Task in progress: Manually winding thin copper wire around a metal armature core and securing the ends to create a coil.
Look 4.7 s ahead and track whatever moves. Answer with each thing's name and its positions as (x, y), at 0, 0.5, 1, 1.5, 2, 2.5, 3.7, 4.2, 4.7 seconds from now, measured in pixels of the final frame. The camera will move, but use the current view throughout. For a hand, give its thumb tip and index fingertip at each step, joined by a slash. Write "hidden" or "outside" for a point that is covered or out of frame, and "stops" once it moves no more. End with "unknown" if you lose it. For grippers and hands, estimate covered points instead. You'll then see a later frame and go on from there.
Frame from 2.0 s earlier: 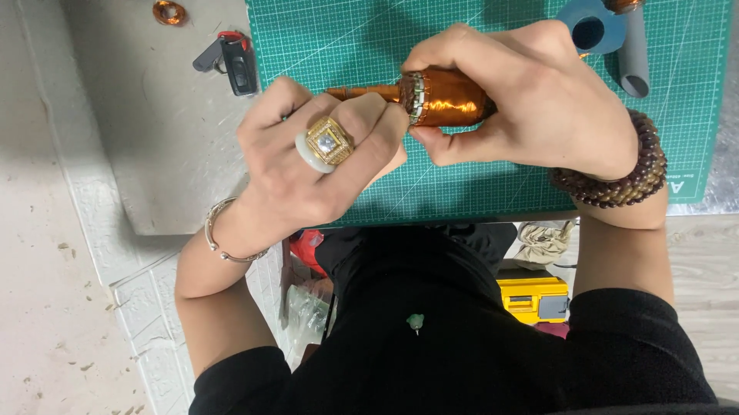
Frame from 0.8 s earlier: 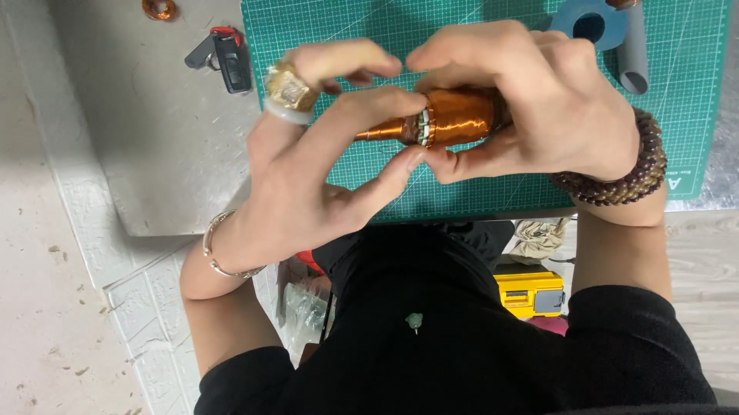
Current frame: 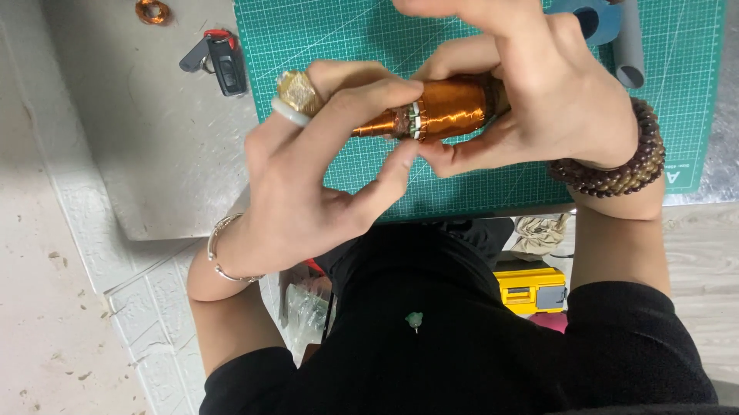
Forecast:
copper-wound armature core: (439, 111) (422, 93) (428, 106) (433, 98) (427, 93) (428, 90) (418, 80) (415, 67) outside
left hand: (415, 135)/(411, 91) (409, 125)/(391, 76) (391, 128)/(393, 81) (376, 133)/(374, 106) (371, 120)/(366, 122) (354, 133)/(346, 125) (366, 104)/(363, 106) (362, 89)/(356, 89) (405, 26)/outside
right hand: (413, 138)/(425, 14) (395, 119)/(424, 49) (399, 126)/(443, 77) (399, 137)/(442, 78) (392, 129)/(439, 67) (398, 125)/(447, 62) (386, 117)/(435, 57) (387, 90)/(431, 41) unknown

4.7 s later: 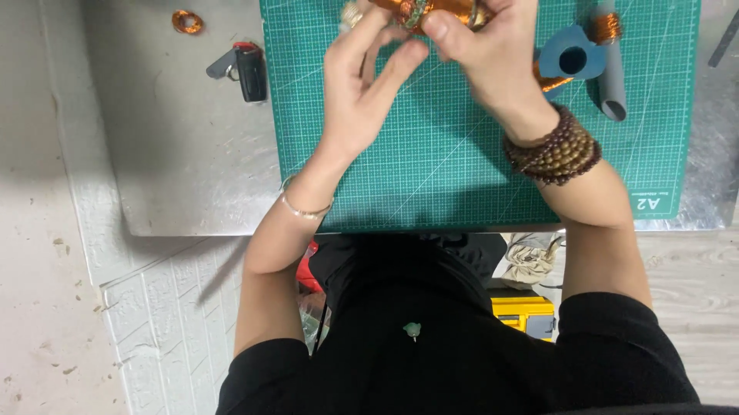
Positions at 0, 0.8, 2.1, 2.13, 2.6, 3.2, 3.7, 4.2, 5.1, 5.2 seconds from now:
copper-wound armature core: (430, 9) outside (346, 20) (346, 18) outside (446, 12) outside outside (456, 2) (455, 2)
left hand: (425, 50)/(414, 0) outside (352, 21)/(380, 8) (349, 21)/(375, 8) (411, 5)/outside (432, 7)/outside (433, 1)/outside outside outside outside

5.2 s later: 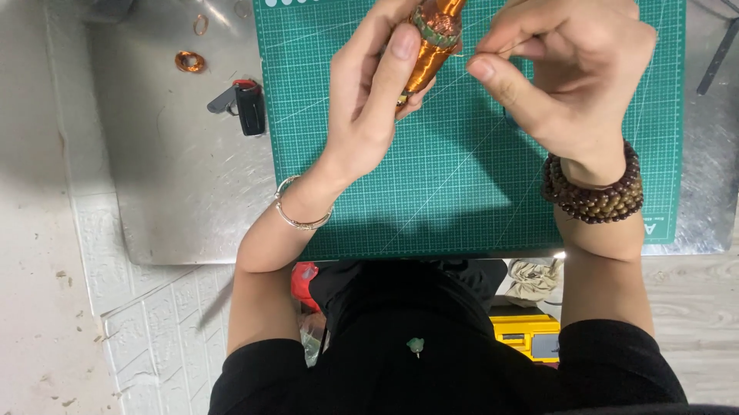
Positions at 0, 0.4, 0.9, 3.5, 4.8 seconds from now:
copper-wound armature core: (431, 50) (435, 56) (434, 62) (423, 63) (433, 61)
left hand: (407, 39)/outside (410, 47)/(445, 7) (405, 50)/(438, 8) (420, 73)/(435, 6) (417, 53)/(445, 26)
right hand: (470, 51)/(486, 54) (466, 52)/(481, 57) (462, 78)/(478, 80) unknown

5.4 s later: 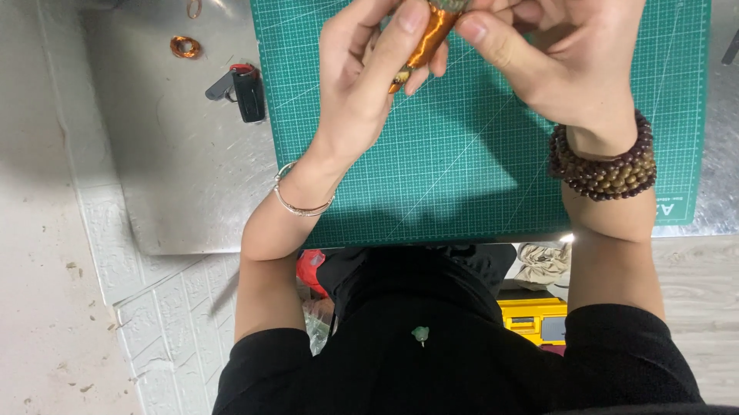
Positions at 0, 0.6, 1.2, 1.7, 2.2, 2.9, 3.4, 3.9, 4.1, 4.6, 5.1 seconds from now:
copper-wound armature core: (432, 25) (369, 22) (317, 11) (378, 1) (385, 6) (370, 27) (355, 18) (363, 29) (385, 29) (390, 23) (404, 39)
left hand: (418, 14)/(448, 7) outside/(368, 24) outside/(302, 12) (357, 4)/outside (370, 12)/outside (345, 12)/outside (317, 5)/outside (344, 38)/outside (375, 40)/outside (378, 26)/outside (387, 36)/outside

